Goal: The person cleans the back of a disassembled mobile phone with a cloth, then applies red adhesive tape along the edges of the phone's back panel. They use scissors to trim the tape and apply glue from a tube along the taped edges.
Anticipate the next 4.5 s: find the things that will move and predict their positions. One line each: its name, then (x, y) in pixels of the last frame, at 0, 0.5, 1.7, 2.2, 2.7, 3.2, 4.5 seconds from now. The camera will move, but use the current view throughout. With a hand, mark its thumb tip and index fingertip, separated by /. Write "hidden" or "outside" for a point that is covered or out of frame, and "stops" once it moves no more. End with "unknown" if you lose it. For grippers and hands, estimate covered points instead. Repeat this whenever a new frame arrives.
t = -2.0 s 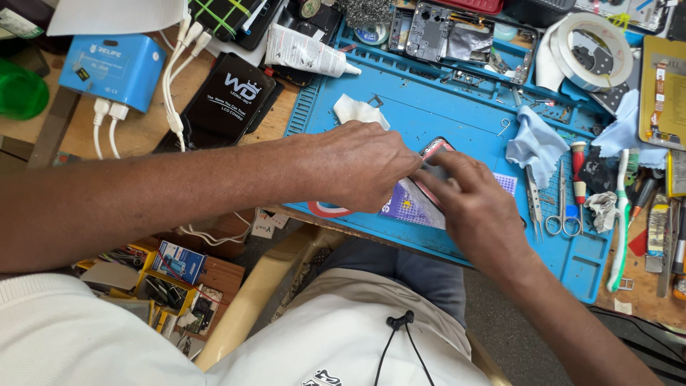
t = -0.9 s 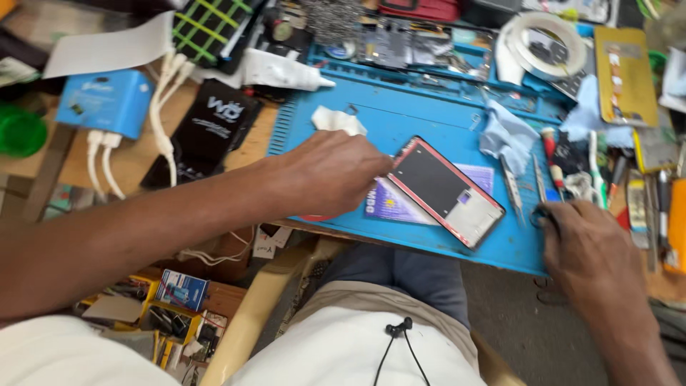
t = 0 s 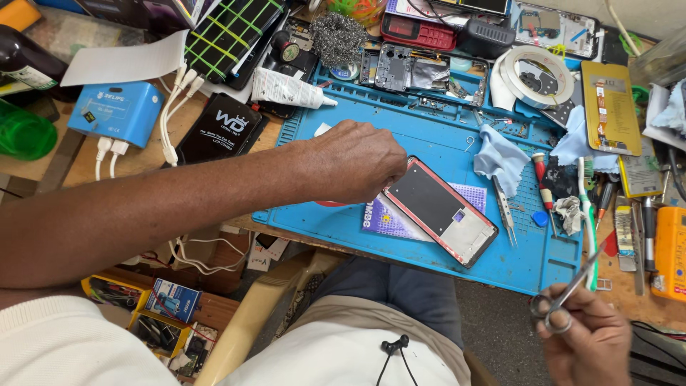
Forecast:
small steel scissors: (568, 292) (576, 274) (433, 208) (412, 195) (410, 193) (408, 188) (398, 189)
red adhesive tape roll: (334, 200) (336, 195) (344, 182) (345, 180) (343, 179) (339, 174) (334, 169)
left hand: (380, 178)/(381, 182) (379, 173)/(380, 181) (386, 168)/(390, 172) (386, 166)/(389, 169) (384, 162)/(391, 165) (386, 158)/(385, 156) (374, 155)/(378, 149)
right hand: (555, 309)/(553, 289) (569, 286)/(556, 279) (444, 238)/(453, 209) (427, 226)/(437, 207) (424, 223)/(434, 204) (425, 215)/(431, 195) (413, 207)/(417, 194)

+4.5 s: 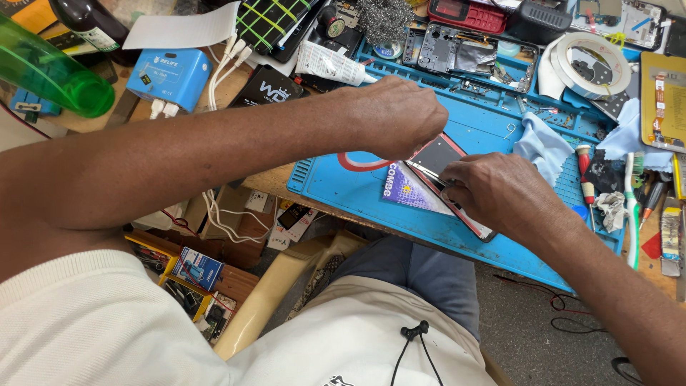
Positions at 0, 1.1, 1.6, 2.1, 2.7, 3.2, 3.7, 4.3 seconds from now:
red-edged phone frame: (448, 179) (448, 179) (493, 173) (497, 212) (500, 224) (501, 220) (504, 222) (503, 215)
red adhesive tape roll: (364, 155) (352, 70) (358, 78) stops
left hand: (408, 140)/(411, 135) (367, 23)/(368, 26) (429, 144)/(418, 93) (476, 172)/(483, 160) (490, 184)/(492, 173) (478, 181)/(484, 170) (481, 184)/(487, 174) (478, 176)/(484, 165)
right hand: (443, 194)/(447, 182) (503, 199)/(507, 166) (473, 224)/(528, 154) (509, 156)/(524, 104) (477, 165)/(477, 134) (525, 162)/(530, 133) (515, 164)/(522, 135) (520, 173)/(544, 135)

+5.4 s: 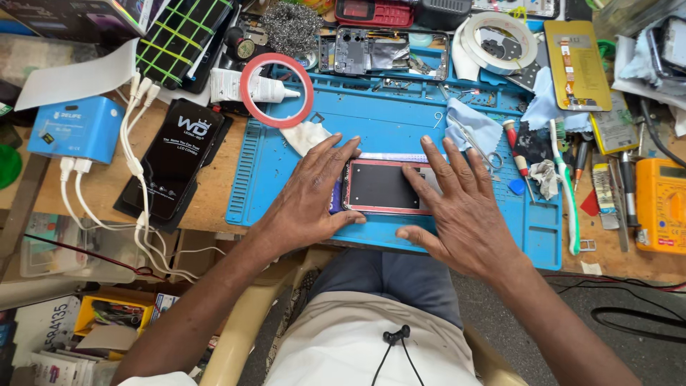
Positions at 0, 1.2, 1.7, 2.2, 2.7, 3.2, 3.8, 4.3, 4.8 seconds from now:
red-edged phone frame: (399, 188) (402, 192) (402, 189) (398, 192) (396, 191) (395, 195) (382, 176) (365, 172) (347, 161)
left hand: (364, 225)/(354, 139) (366, 228)/(349, 138) (367, 230)/(348, 138) (359, 227)/(347, 137) (359, 226)/(344, 139) (356, 224)/(348, 134) (335, 160)/(376, 123) (305, 138)/(355, 100) (284, 138)/(317, 101)
right hand: (396, 237)/(407, 167) (429, 229)/(454, 178) (411, 269)/(428, 220) (400, 273)/(414, 217) (419, 268)/(420, 221) (426, 234)/(432, 165) (343, 242)/(351, 157) (364, 273)/(375, 185) (365, 300)/(367, 217)

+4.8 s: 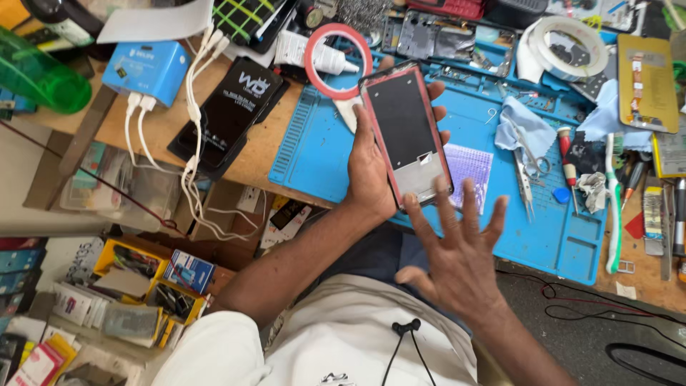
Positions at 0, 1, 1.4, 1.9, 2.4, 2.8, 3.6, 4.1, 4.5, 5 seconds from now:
red-edged phone frame: (405, 135) (412, 153) (430, 166) (420, 162) (430, 164) (435, 175) (439, 182) (436, 183) (431, 174) (449, 156)
left hand: (351, 104)/(387, 73) (350, 110)/(414, 79) (364, 123)/(422, 88) (369, 124)/(405, 88) (376, 127)/(419, 90) (388, 136)/(431, 100) (390, 137)/(429, 103) (388, 138)/(428, 104) (385, 137)/(420, 100) (314, 131)/(316, 73)
right hand: (398, 272)/(410, 196) (513, 219)/(530, 220) (475, 262)/(509, 199) (446, 269)/(460, 178) (429, 292)/(438, 191) (424, 226)/(456, 129) (470, 156)/(467, 134) (456, 163)/(457, 127) (436, 190)/(466, 123) (459, 198)/(474, 114)

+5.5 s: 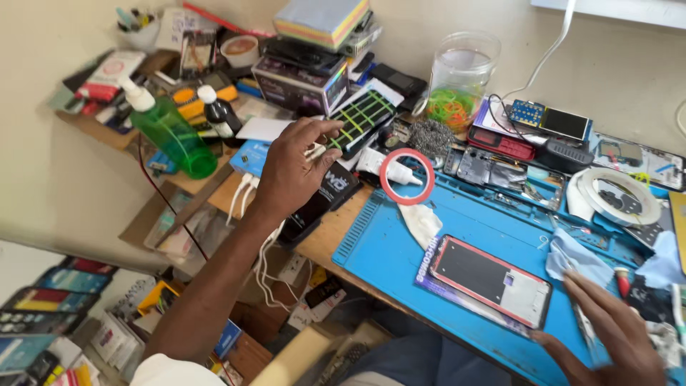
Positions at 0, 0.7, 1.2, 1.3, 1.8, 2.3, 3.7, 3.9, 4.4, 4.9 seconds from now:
white glue tube: (386, 167) (386, 167) (386, 167) (386, 167) (377, 137) (454, 302) outside (528, 368) (541, 343) (536, 355)
small white glue cap: (417, 181) (417, 181) (417, 181) (417, 181) (406, 156) (512, 317) (470, 382) (455, 347) (504, 358) (485, 353)
left hand: (343, 153)/(344, 126) (479, 181)/(482, 174) (364, 123)/(374, 117) (367, 126)/(377, 120) (359, 149)/(374, 118) (410, 302)/(437, 282) outside (498, 380)/(518, 365) (545, 373)/(551, 317) (526, 377)/(559, 345)
right hand: (544, 337)/(569, 289) outside/(621, 373) (612, 329)/(616, 317) (603, 320)/(605, 308) (618, 357)/(621, 348) (473, 383)/(535, 331) (551, 382)/(561, 363) outside/(576, 368) (563, 346)/(589, 321) (560, 378)/(565, 344)

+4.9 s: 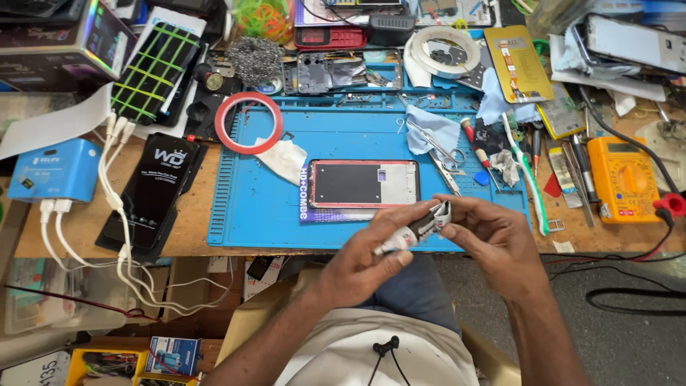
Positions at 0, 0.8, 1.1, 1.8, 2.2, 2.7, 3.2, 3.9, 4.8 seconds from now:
red-edged phone frame: (364, 184) (364, 184) (364, 184) (364, 184) (364, 184) (365, 182) (325, 180) stops
white glue tube: (418, 229) (429, 239) (428, 230) (460, 212) (467, 207) (480, 201) (439, 187) (332, 157) (335, 136)
small white glue cap: (382, 250) (387, 236) (387, 223) (324, 167) (268, 172) (258, 166) (248, 160) stops
left hand: (410, 256)/(427, 213) (407, 255)/(415, 214) (389, 226)/(387, 215) (321, 163)/(318, 167) (280, 178)/(269, 151) (319, 212)/(301, 125) (254, 157)/(280, 117) (246, 158)/(287, 126) (248, 159)/(294, 130)
right hand: (445, 234)/(442, 204) (439, 252)/(442, 229) (445, 243)/(439, 222) (474, 222)/(471, 202) (487, 216)/(478, 197) (500, 213)/(495, 202) (453, 197)/(449, 180) (342, 167)/(344, 147) (340, 145)/(344, 129)

